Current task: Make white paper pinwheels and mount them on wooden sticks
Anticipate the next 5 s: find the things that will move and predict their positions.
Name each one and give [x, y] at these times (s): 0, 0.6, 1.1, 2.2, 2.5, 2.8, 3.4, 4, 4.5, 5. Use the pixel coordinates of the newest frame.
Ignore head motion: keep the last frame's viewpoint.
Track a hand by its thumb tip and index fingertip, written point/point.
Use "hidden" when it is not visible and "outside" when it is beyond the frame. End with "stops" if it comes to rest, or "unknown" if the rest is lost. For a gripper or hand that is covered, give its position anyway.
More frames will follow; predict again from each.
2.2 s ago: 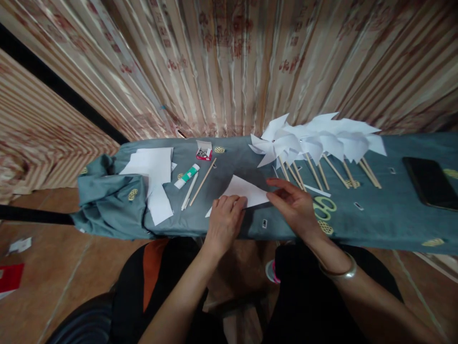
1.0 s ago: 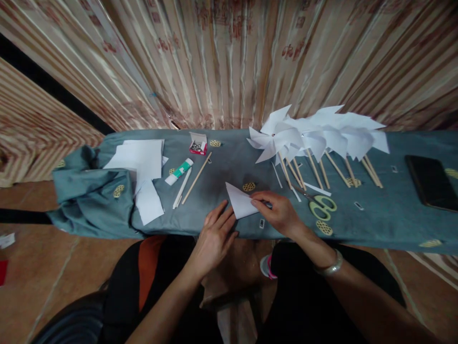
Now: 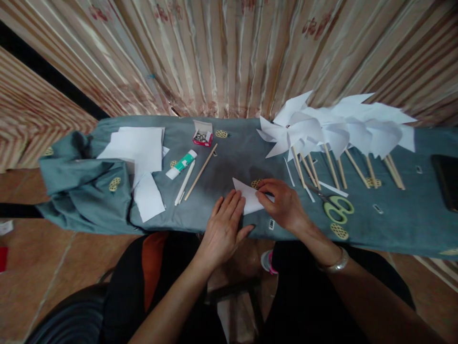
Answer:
white square paper sheet: [248, 196] [247, 196] [249, 196] [253, 195] [249, 197] [252, 199] [253, 198] [261, 191] [254, 182] [253, 170]
green-handled scissors: [333, 204] [333, 204] [333, 204] [333, 204] [333, 204] [333, 204] [333, 204] [333, 204] [329, 205] [337, 221]
left hand: [252, 227]/[248, 200] [253, 225]/[248, 200] [253, 227]/[248, 200] [250, 228]/[246, 200] [252, 226]/[246, 200] [251, 225]/[245, 200] [249, 214]/[248, 200] [258, 204]/[248, 189] [251, 193]/[244, 189] [251, 182]/[246, 179]
right hand: [259, 192]/[255, 196] [258, 193]/[254, 190] [250, 206]/[250, 191] [249, 225]/[238, 211] [262, 222]/[252, 211] [289, 217]/[277, 205] [271, 202]/[269, 186] [286, 211]/[279, 186] [337, 211]/[331, 199] [351, 240]/[340, 219]

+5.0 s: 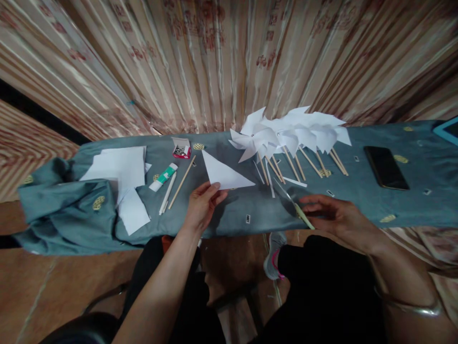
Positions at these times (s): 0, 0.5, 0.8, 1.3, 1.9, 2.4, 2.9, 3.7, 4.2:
white square paper sheet: [223, 175] [224, 190] [226, 194] [211, 173] [213, 172] [215, 173] [216, 173] [222, 177] [222, 176]
green-handled scissors: [296, 207] [277, 194] [268, 194] [256, 195] [252, 203] stops
left hand: [222, 184]/[218, 182] [226, 191]/[218, 188] [224, 190]/[216, 190] [210, 175]/[205, 174] [211, 176]/[209, 173] [213, 178]/[210, 176] [214, 178]/[211, 177] [219, 180]/[217, 178] [219, 180]/[217, 179]
right hand: [303, 220]/[297, 205] [277, 205]/[267, 189] [267, 202]/[260, 189] [252, 198]/[244, 192] [248, 211]/[241, 204] [247, 217]/[241, 204] [248, 215]/[242, 205] stops

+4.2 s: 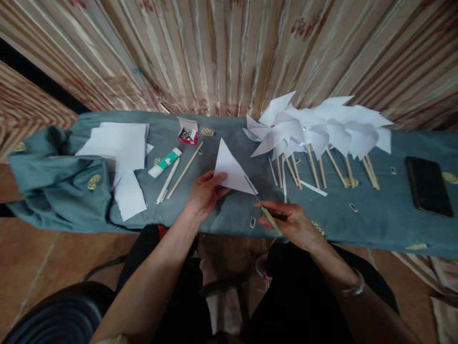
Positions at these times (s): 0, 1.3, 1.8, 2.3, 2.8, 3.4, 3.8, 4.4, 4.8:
white square paper sheet: [230, 171] [240, 178] [243, 182] [247, 186] [250, 190] [253, 194] [254, 196] [247, 205] [249, 209]
green-handled scissors: [263, 209] [268, 210] [270, 212] [271, 212] [273, 212] [273, 212] [273, 213] [267, 218] [267, 219]
left hand: [226, 174]/[225, 173] [238, 181]/[233, 179] [240, 185]/[237, 181] [244, 189]/[241, 186] [246, 193]/[245, 190] [251, 197]/[248, 195] [253, 198]/[249, 195] [250, 184]/[244, 184] [253, 189]/[249, 186]

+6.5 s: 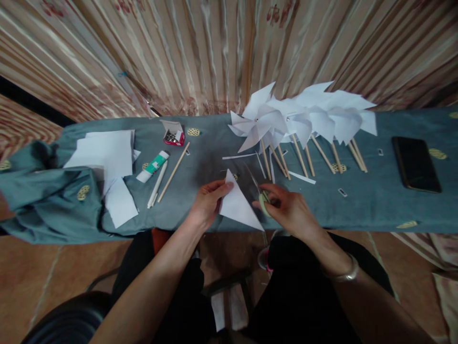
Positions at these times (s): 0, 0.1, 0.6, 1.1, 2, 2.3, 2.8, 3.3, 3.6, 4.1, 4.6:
white square paper sheet: [236, 204] [227, 197] [204, 187] [213, 196] [199, 196] [201, 199] [197, 205] [193, 208] [193, 209] [195, 209] [212, 208]
green-handled scissors: [262, 195] [262, 191] [252, 195] [276, 192] [279, 186] [291, 191] stops
left hand: [235, 184]/[232, 184] [224, 178]/[220, 179] [186, 175]/[185, 172] [210, 198]/[204, 177] [197, 197]/[182, 169] [196, 199]/[183, 170] [191, 200]/[172, 168] [188, 197]/[170, 167] [189, 198]/[171, 168] stops
right hand: [257, 202]/[256, 190] [259, 198]/[261, 184] [253, 199]/[256, 186] [283, 196]/[280, 182] [275, 183]/[274, 180] [222, 198]/[222, 187] [219, 205]/[219, 193] [217, 210]/[216, 195] [214, 215]/[214, 197] [214, 217]/[212, 200] [219, 198]/[220, 199]

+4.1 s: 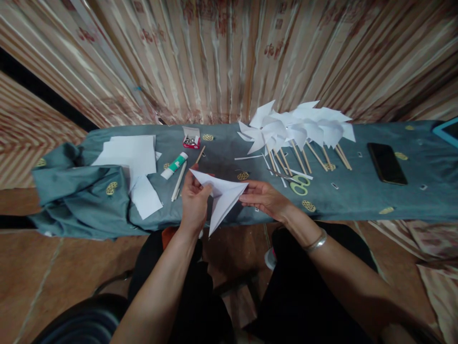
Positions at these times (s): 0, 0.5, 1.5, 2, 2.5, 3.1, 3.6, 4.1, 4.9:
white square paper sheet: [221, 195] [234, 194] [236, 188] [228, 178] [225, 175] [224, 160] [220, 155] [198, 146] [202, 141]
green-handled scissors: [296, 182] [296, 182] [296, 182] [296, 182] [296, 182] [296, 182] [295, 189] [239, 208] [231, 195]
left hand: [214, 183]/[201, 166] [214, 185]/[199, 165] [216, 205]/[229, 201] [215, 191]/[197, 170] [215, 179]/[210, 172] [225, 167]/[215, 158] [224, 164]/[212, 158] [205, 154]/[189, 146] [208, 153]/[198, 152]
right hand: [239, 199]/[235, 188] [241, 185]/[241, 188] [249, 172]/[251, 160] [248, 169]/[251, 155] [248, 167]/[246, 158] [302, 184]/[298, 175] [299, 195]/[295, 184] [235, 219]/[227, 208] [229, 203]/[223, 197]

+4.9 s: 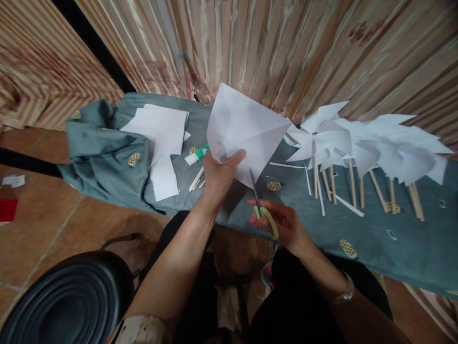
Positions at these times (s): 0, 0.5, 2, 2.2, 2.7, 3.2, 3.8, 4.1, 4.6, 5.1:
white square paper sheet: [245, 132] [244, 134] [246, 143] [246, 143] [249, 144] [255, 148] [259, 148] stops
green-handled scissors: [260, 207] [259, 206] [263, 204] [263, 204] [263, 203] [265, 202] stops
left hand: [247, 148]/[234, 144] [246, 149]/[232, 144] [247, 156]/[236, 146] [247, 157]/[237, 147] [249, 160]/[238, 148] [252, 163]/[241, 149] [256, 165]/[245, 153] [256, 165]/[246, 153] [257, 166]/[247, 155] [257, 167]/[247, 157]
right hand: [257, 218]/[247, 204] [254, 219]/[247, 205] [254, 212]/[248, 199] [254, 212]/[248, 199] [255, 210]/[249, 199] [255, 209]/[253, 202] [256, 208]/[255, 188] [256, 207]/[255, 188] [257, 206]/[254, 192] [256, 206]/[261, 210]

